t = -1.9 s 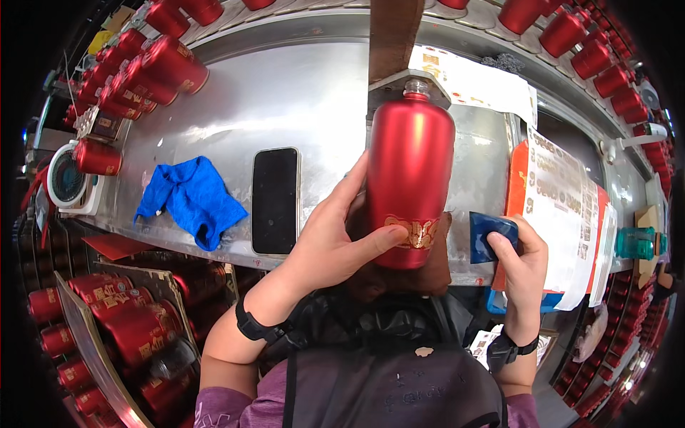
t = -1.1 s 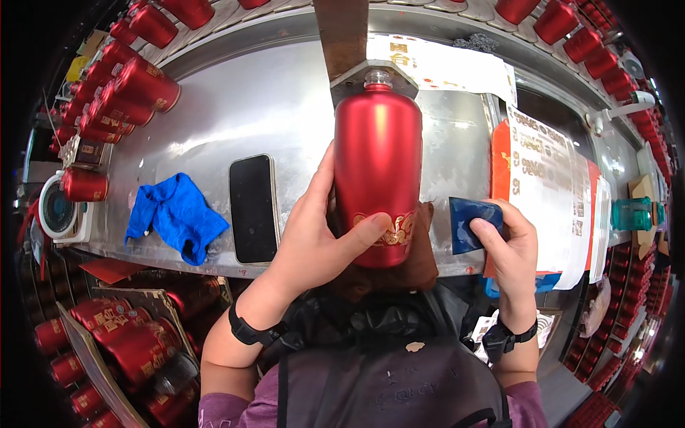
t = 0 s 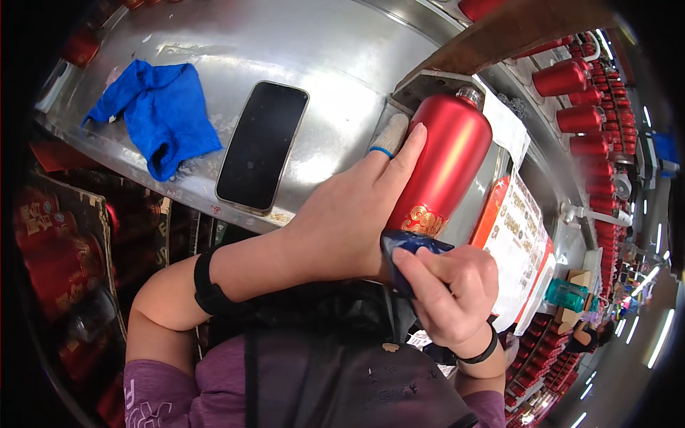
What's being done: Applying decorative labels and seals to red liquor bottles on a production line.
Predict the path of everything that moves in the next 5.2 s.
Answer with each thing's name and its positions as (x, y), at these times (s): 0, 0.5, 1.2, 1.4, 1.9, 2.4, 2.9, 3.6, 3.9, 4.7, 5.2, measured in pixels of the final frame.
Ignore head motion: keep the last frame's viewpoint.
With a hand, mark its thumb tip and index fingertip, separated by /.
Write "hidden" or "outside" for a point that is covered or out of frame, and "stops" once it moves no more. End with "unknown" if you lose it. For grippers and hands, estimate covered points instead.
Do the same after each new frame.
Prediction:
red liquor bottle with gold decals: (441, 166) (438, 169) (430, 170) (428, 170) (437, 170) (437, 171) (444, 166) (431, 171) stops
dark blue squeegee card: (408, 258) (421, 243) (447, 239) (448, 238) (396, 276) (432, 257) (418, 256) (418, 258) (456, 235) (414, 267) (460, 260)
left hand: (410, 269)/(416, 122) (410, 263)/(412, 129) (387, 263)/(402, 120) (389, 263)/(401, 117) (411, 258)/(425, 127) (406, 260)/(422, 131) (413, 261)/(430, 132) (398, 260)/(404, 123) (396, 257)/(406, 121) (379, 250)/(395, 129) (385, 251)/(385, 138)
right hand: (415, 283)/(404, 253) (434, 268)/(428, 232) (449, 251)/(453, 225) (451, 258)/(455, 224) (414, 300)/(401, 274) (427, 281)/(429, 256) (425, 285)/(415, 253) (433, 271)/(430, 246) (455, 253)/(450, 222) (418, 291)/(414, 275) (442, 265)/(466, 247)

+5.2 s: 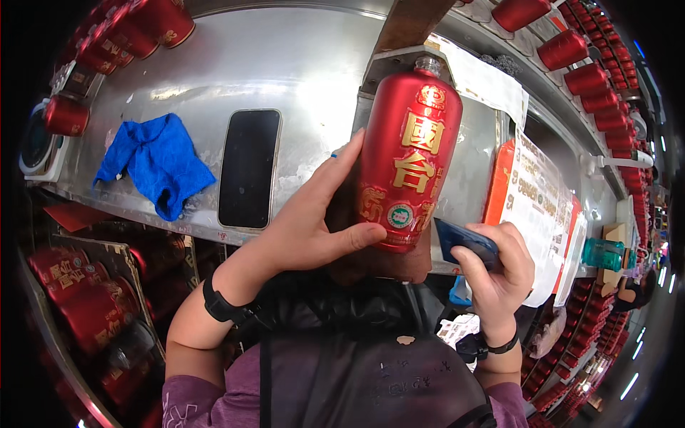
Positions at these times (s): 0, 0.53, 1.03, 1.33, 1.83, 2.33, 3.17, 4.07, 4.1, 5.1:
red liquor bottle with gold decals: (410, 157) (416, 156) (422, 155) (416, 159) (408, 158) (362, 146) (321, 128) (410, 153) stops
dark blue squeegee card: (464, 243) (469, 241) (474, 235) (429, 225) (416, 218) (547, 261) (544, 311) hidden hidden (443, 310)
thin gold decal strip: hidden hidden hidden hidden hidden hidden hidden (562, 232) (551, 242) (478, 228)
left hand: (381, 247)/(360, 134) (377, 226)/(360, 141) (382, 223)/(360, 139) (405, 264)/(363, 127) (397, 255)/(363, 126) (358, 222)/(320, 127) (292, 175)/(289, 128) (400, 273)/(413, 203) (423, 289)/(454, 226) (460, 258)/(463, 240)
right hand: (448, 251)/(468, 228) (461, 244)/(478, 222) (466, 240)/(483, 217) (439, 246)/(429, 221) (430, 248)/(426, 212) (555, 258)/(560, 248) (556, 294)/(558, 293) (558, 268)/(560, 263) (546, 279)/(549, 274) (428, 273)/(432, 244)

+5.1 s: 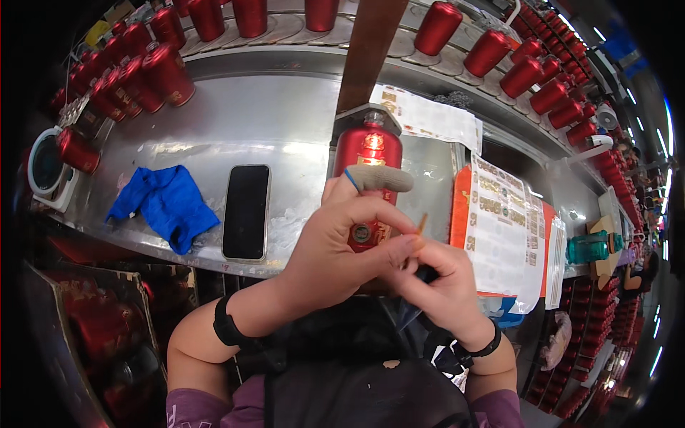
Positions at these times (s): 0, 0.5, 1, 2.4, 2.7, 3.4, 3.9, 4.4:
red liquor bottle with gold decals: (367, 177) (367, 177) (367, 177) (367, 177) (367, 177) (370, 187) stops
dark blue squeegee card: (409, 304) (416, 302) (405, 301) (406, 295) (406, 294) (420, 283) stops
thin gold decal strip: (421, 228) (360, 266) (356, 259) (361, 258) (360, 257) (374, 256) (385, 259) (381, 258)
left hand: (407, 251)/(406, 236) (330, 266)/(330, 259) (327, 259)/(324, 252) (325, 254)/(322, 252) (327, 252)/(324, 244) (356, 262)/(334, 207) (339, 289)/(351, 271) (333, 289)/(350, 276)
right hand: (390, 274)/(388, 250) (390, 274)/(392, 272) (381, 265)/(386, 265) (383, 262)/(393, 261) (384, 260)/(394, 261) (399, 254)/(407, 257) (400, 255)/(408, 257) (394, 256)/(402, 256)

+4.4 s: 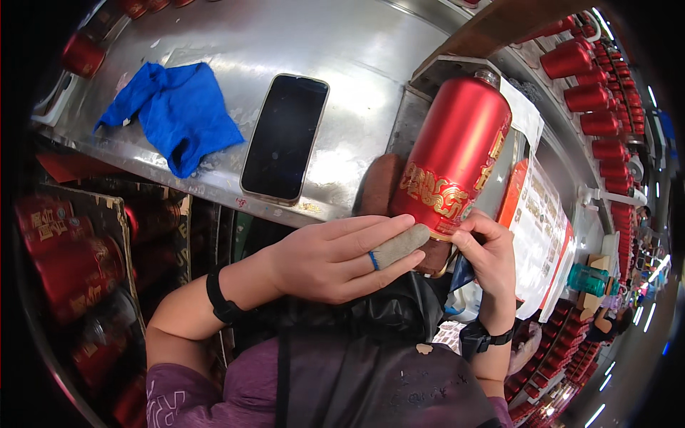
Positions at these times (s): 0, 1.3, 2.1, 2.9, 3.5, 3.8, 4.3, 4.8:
red liquor bottle with gold decals: (455, 156) (444, 148) (440, 149) (435, 147) (437, 147) (437, 147) (437, 146) (431, 146)
dark blue squeegee card: (461, 272) (454, 282) (463, 287) (450, 279) (445, 274) (444, 274) (447, 279) (463, 286)
thin gold decal strip: (440, 235) (415, 230) (417, 233) (405, 230) (405, 231) (414, 234) (409, 230) (415, 232)
left hand: (382, 259)/(410, 251) (407, 227)/(458, 178) (395, 228)/(436, 153) (393, 225)/(405, 141) (365, 254)/(387, 241) (379, 254)/(407, 251) (400, 231)/(444, 194) (388, 216)/(425, 155)
right hand: (447, 233)/(453, 236) (439, 244)/(442, 241) (451, 246)/(450, 245) (433, 238)/(440, 238) (429, 237)/(438, 234) (427, 236)/(437, 234) (429, 240)/(437, 238) (448, 248)/(454, 248)

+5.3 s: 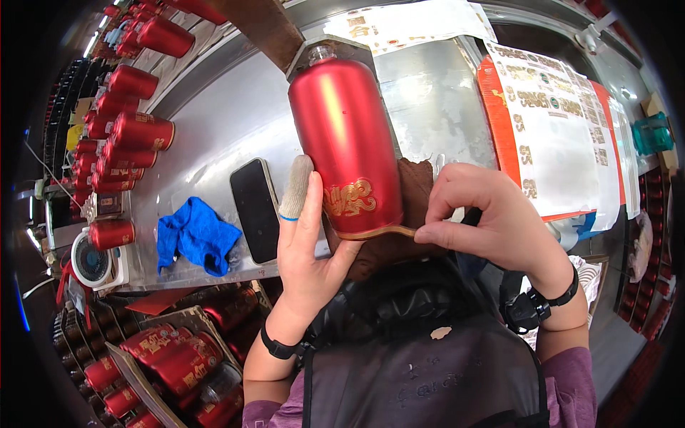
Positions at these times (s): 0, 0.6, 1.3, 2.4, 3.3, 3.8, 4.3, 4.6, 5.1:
dark blue squeegee card: (472, 260) (469, 257) (454, 253) (448, 252) (454, 253) (451, 253) (457, 258) (453, 258) (454, 250)
left hand: (361, 228)/(316, 172) (360, 229)/(315, 173) (362, 230)/(309, 173) (379, 242)/(376, 205) (359, 229)/(320, 182) (379, 259)/(397, 248) (366, 233)/(336, 180) (366, 233)/(330, 179) (358, 234)/(315, 182)
right hand: (424, 237)/(436, 226) (426, 226)/(440, 218) (411, 223)/(423, 217) (404, 224)/(418, 214) (409, 222)/(416, 217) (406, 222)/(412, 216) (416, 224)/(418, 220) (411, 226)/(415, 221) (412, 216)/(418, 211)

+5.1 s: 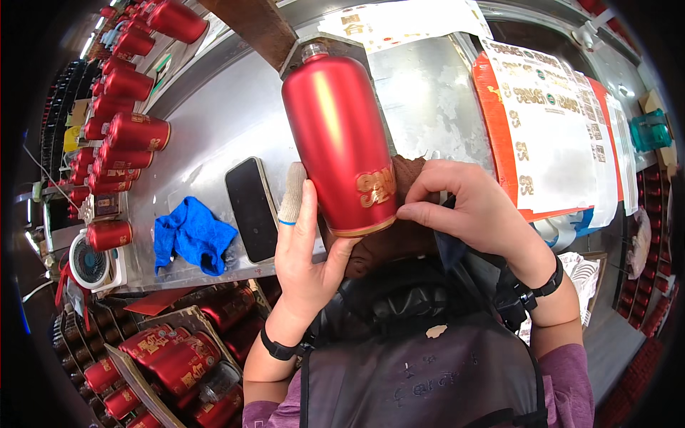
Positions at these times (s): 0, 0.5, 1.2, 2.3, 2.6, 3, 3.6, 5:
dark blue squeegee card: (451, 247) (449, 247) (473, 205) (435, 162) (409, 195) (418, 195) (432, 175) (435, 170)
left hand: (354, 231)/(309, 180) (328, 256)/(310, 220) (361, 272)/(367, 253) (348, 260)/(359, 245) (344, 262)/(354, 249) (340, 260)/(356, 247) stops
right hand: (408, 213)/(414, 208) (407, 213)/(394, 166) (423, 166)/(408, 141) (352, 144)/(349, 120) (327, 169)/(348, 119) (334, 166)/(351, 120) (354, 165)/(355, 110) (354, 147)/(348, 101)

